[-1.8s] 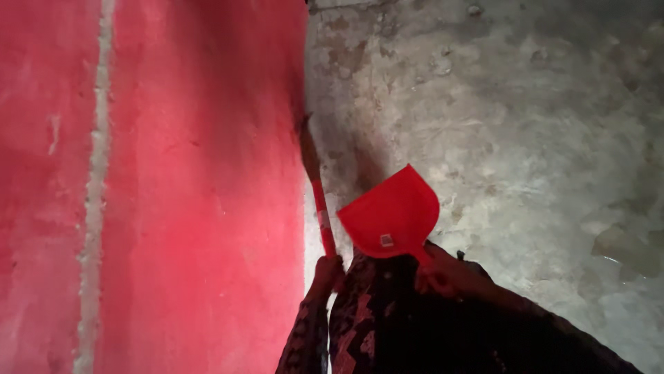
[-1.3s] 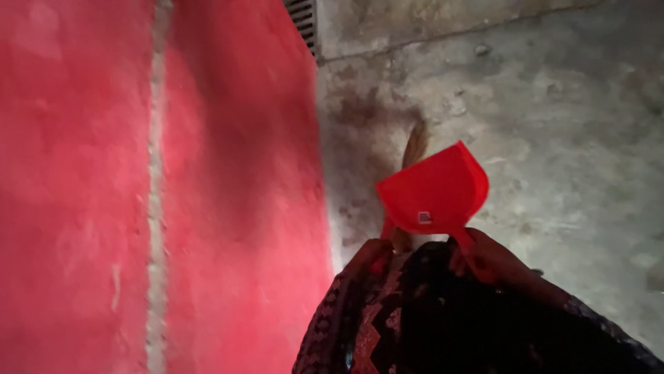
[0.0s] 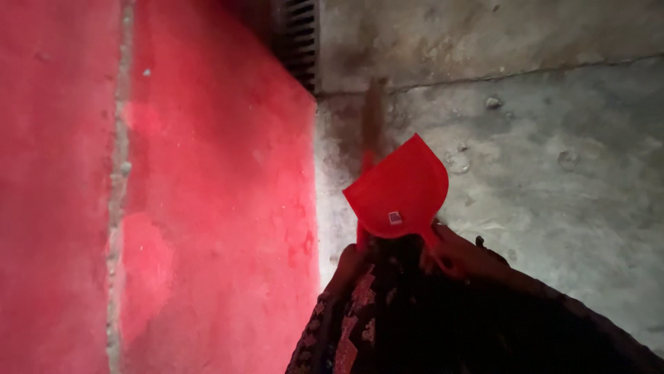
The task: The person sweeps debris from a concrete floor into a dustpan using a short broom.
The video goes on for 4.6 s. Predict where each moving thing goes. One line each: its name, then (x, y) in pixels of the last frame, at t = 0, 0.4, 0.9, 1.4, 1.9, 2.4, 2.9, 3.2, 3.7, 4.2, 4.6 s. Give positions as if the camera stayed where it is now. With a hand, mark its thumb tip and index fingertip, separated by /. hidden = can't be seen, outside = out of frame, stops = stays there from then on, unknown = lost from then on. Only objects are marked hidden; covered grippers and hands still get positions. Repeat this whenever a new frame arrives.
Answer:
short straw broom with red handle: (367, 166) (333, 142) (390, 106) (351, 62) (447, 61) (574, 7) (662, 63) outside outside outside outside
red plastic dustpan: (399, 191) (445, 130) (446, 72) (453, 47) (530, 62) outside outside outside outside outside outside
left hand: (373, 249)/(375, 255) (350, 183)/(349, 190) (374, 133)/(373, 138) (349, 129)/(343, 125) (414, 111)/(410, 111) (518, 76)/(510, 83) (606, 72)/(597, 72) (661, 51)/(650, 55) outside/(657, 6) outside outside
right hand: (435, 249)/(424, 235) (452, 187)/(446, 179) (443, 126)/(434, 119) (438, 101)/(431, 106) (510, 112)/(501, 102) (636, 122)/(620, 110) outside outside outside outside outside

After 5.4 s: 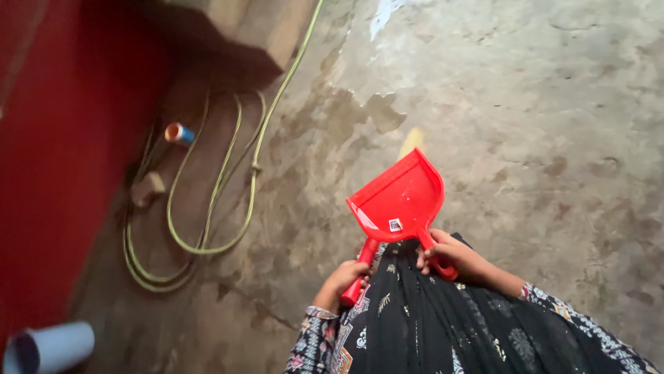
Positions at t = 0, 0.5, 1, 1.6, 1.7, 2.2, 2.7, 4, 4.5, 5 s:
short straw broom with red handle: (370, 245) (396, 194) (431, 87) (437, 132) (454, 122) (446, 17) (430, 5) outside outside outside
red plastic dustpan: (399, 201) (445, 157) (435, 106) (486, 68) (500, 46) (522, 8) outside outside outside outside
left hand: (368, 269)/(371, 272) (394, 205)/(389, 208) (375, 156)/(374, 156) (431, 142)/(427, 146) (444, 132)/(445, 138) (440, 79)/(440, 83) (427, 35)/(426, 38) outside outside outside
right hand: (429, 251)/(418, 242) (452, 209)/(444, 202) (436, 154)/(429, 151) (494, 108)/(482, 111) (510, 89)/(496, 92) (542, 49)/(524, 53) outside outside outside outside

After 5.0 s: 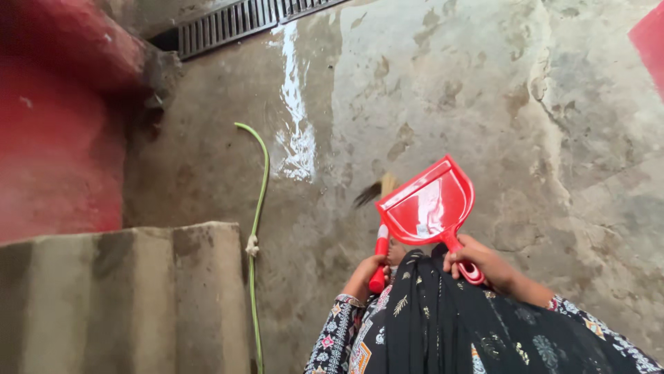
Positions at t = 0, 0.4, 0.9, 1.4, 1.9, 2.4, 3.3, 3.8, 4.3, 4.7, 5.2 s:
short straw broom with red handle: (383, 229) (368, 180) (387, 185) (373, 101) (374, 83) (336, 33) outside outside outside outside outside
red plastic dustpan: (428, 205) (418, 181) (404, 126) (426, 80) (413, 23) (365, 11) outside outside outside outside outside
left hand: (387, 259)/(388, 262) (369, 244)/(367, 244) (386, 201)/(387, 205) (382, 157)/(381, 159) (375, 114)/(374, 116) (342, 88)/(340, 90) (337, 27)/(338, 32) outside/(326, 0) outside outside outside
right hand: (455, 252)/(445, 245) (434, 221)/(428, 222) (427, 162)/(422, 163) (453, 113)/(443, 115) (431, 55)/(427, 60) (380, 32)/(379, 41) outside outside outside outside outside

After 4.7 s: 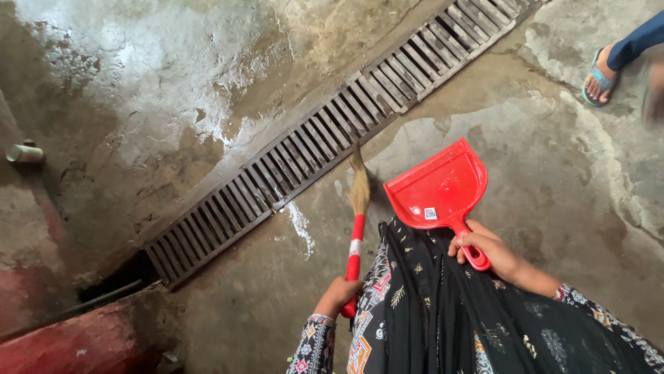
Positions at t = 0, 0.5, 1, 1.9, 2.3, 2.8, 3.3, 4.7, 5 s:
short straw broom with red handle: (358, 229) (396, 205) (410, 201) (574, 211) outside outside outside outside outside
red plastic dustpan: (439, 188) (454, 188) (514, 207) outside outside outside outside outside outside
left hand: (361, 285)/(359, 290) (371, 269)/(365, 263) (395, 249)/(391, 254) (532, 237)/(524, 240) (633, 269)/(627, 270) outside outside outside outside
right hand: (462, 237)/(454, 235) (470, 240)/(459, 236) (519, 262)/(505, 254) outside outside outside outside outside outside

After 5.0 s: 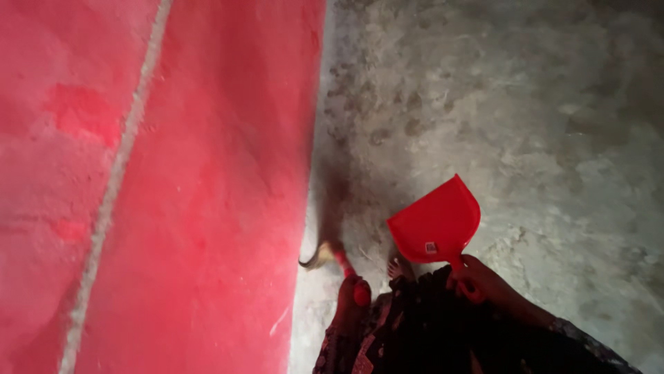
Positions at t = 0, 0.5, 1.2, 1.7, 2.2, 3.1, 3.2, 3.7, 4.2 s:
short straw broom with red handle: (341, 260) (367, 177) (375, 151) (390, 103) (361, 83) (362, 13) (373, 5) outside outside
red plastic dustpan: (438, 223) (433, 203) (457, 128) (471, 102) (469, 46) outside outside outside outside
left hand: (358, 270)/(357, 274) (375, 238)/(373, 245) (393, 172)/(392, 177) (411, 145)/(415, 148) (385, 88)/(386, 90) (383, 33)/(383, 34) (390, 26)/(389, 26) outside outside
right hand: (457, 271)/(450, 262) (443, 246)/(435, 237) (478, 171)/(468, 166) (490, 137)/(481, 138) (477, 79)/(472, 83) (442, 14)/(440, 22) outside outside outside

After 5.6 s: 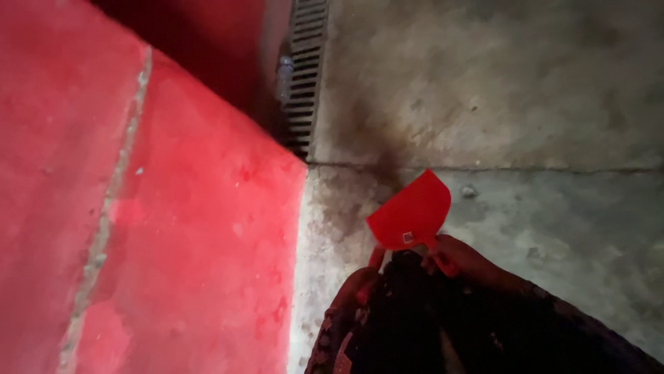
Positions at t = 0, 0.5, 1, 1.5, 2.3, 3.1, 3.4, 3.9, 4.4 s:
short straw broom with red handle: (377, 255) (368, 172) (363, 142) (421, 83) (426, 123) (441, 238) (453, 312) (502, 238) (490, 295)
red plastic dustpan: (412, 213) (449, 174) (469, 131) (471, 105) (474, 151) (442, 315) (409, 338) (403, 350) outside
left hand: (374, 272)/(377, 281) (366, 223)/(368, 229) (371, 160)/(370, 163) (381, 131)/(378, 134) (398, 141)/(394, 141) (409, 233)/(407, 229) (403, 250)/(402, 250) (461, 238)/(457, 235) (458, 269)/(457, 266)
right hand: (432, 248)/(423, 246) (461, 217)/(453, 214) (465, 169)/(459, 166) (456, 138)/(442, 151) (444, 180)/(444, 176) (392, 301)/(400, 295) (365, 315)/(374, 309) (368, 314)/(375, 311) (392, 321)/(411, 312)

